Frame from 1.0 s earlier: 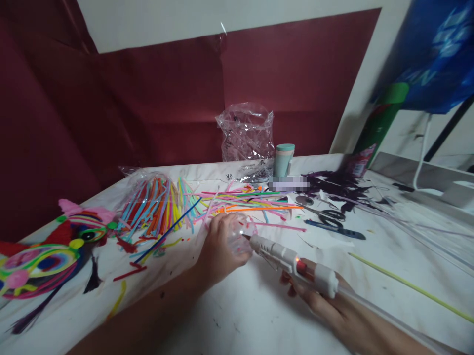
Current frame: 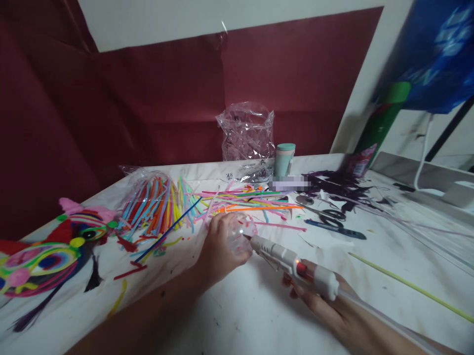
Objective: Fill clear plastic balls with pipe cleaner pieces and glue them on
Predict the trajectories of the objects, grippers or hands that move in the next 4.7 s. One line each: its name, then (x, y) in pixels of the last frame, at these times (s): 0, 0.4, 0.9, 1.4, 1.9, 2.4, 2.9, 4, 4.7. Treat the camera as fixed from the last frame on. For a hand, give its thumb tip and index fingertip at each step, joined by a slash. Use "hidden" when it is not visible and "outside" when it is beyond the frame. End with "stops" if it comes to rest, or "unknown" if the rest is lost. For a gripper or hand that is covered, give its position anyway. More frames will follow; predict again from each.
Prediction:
white hot glue gun: (296, 266) (296, 266) (299, 252) (295, 263) (297, 253) (291, 270) (298, 259) (296, 261) (296, 263)
right hand: (300, 285)/(297, 293) (300, 282)/(296, 292) (298, 266)/(295, 277) (300, 280)/(293, 289) (299, 268)/(289, 275) (297, 285)/(292, 293) (300, 278)/(296, 290) (298, 278)/(293, 288) (297, 279)/(297, 294)

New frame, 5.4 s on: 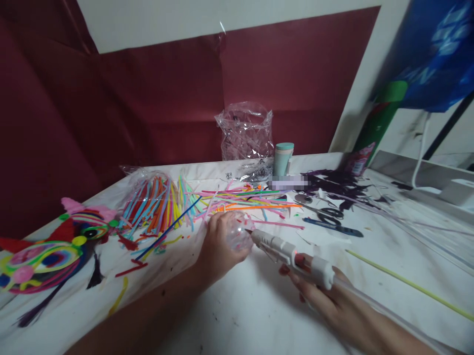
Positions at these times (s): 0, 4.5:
clear plastic ball: (239, 234) (234, 255)
left hand: (245, 243)/(235, 214) (245, 289)/(228, 228)

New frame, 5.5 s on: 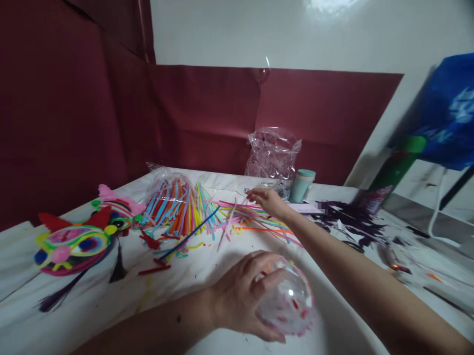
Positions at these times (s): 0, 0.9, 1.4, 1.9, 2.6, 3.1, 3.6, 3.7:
clear plastic ball: (284, 299) (282, 284) (280, 275) stops
dark blue pipe cleaner: (192, 235) (192, 235) (182, 223) (182, 221) (182, 219) (186, 219) (184, 229) (184, 228)
right hand: (250, 197)/(244, 197) (199, 227)/(195, 233) (192, 228)/(191, 233) (192, 229)/(192, 235) (194, 226)/(192, 230) (195, 224)/(190, 228) (192, 241)/(189, 244) (191, 250)/(186, 253)

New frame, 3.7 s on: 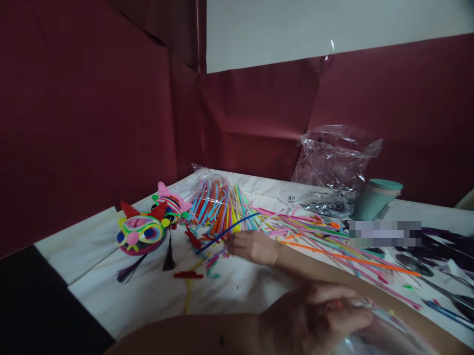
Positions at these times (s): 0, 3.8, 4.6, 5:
clear plastic ball: (378, 331) (348, 292) (355, 304) (357, 306)
dark blue pipe cleaner: (227, 230) (301, 238) stops
left hand: outside/(379, 317) (302, 256)/(298, 243) outside/(336, 268) outside/(339, 271)
right hand: (233, 253)/(227, 255) (219, 232)/(216, 238) (221, 234)/(218, 238) (225, 235)/(217, 238)

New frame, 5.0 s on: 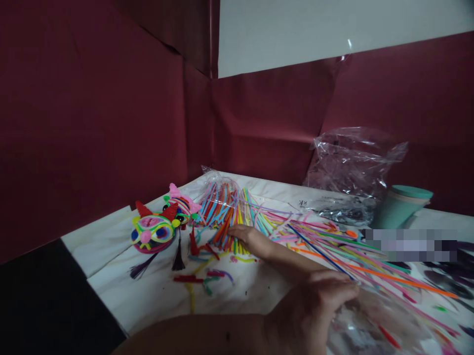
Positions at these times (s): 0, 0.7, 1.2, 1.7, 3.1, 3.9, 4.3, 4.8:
clear plastic ball: (378, 323) (331, 329) (308, 331) (319, 338) hidden (325, 289) (327, 293) (331, 296)
light blue pipe cleaner: hidden hidden (255, 208) (266, 214) (465, 187) (471, 343) outside outside
right hand: (233, 237)/(225, 240) (243, 236)/(238, 242) (264, 215)/(253, 217) (279, 226)/(273, 231) (410, 185)/(405, 188) (365, 300)/(356, 302) (364, 299)/(358, 307) (363, 301)/(354, 310)

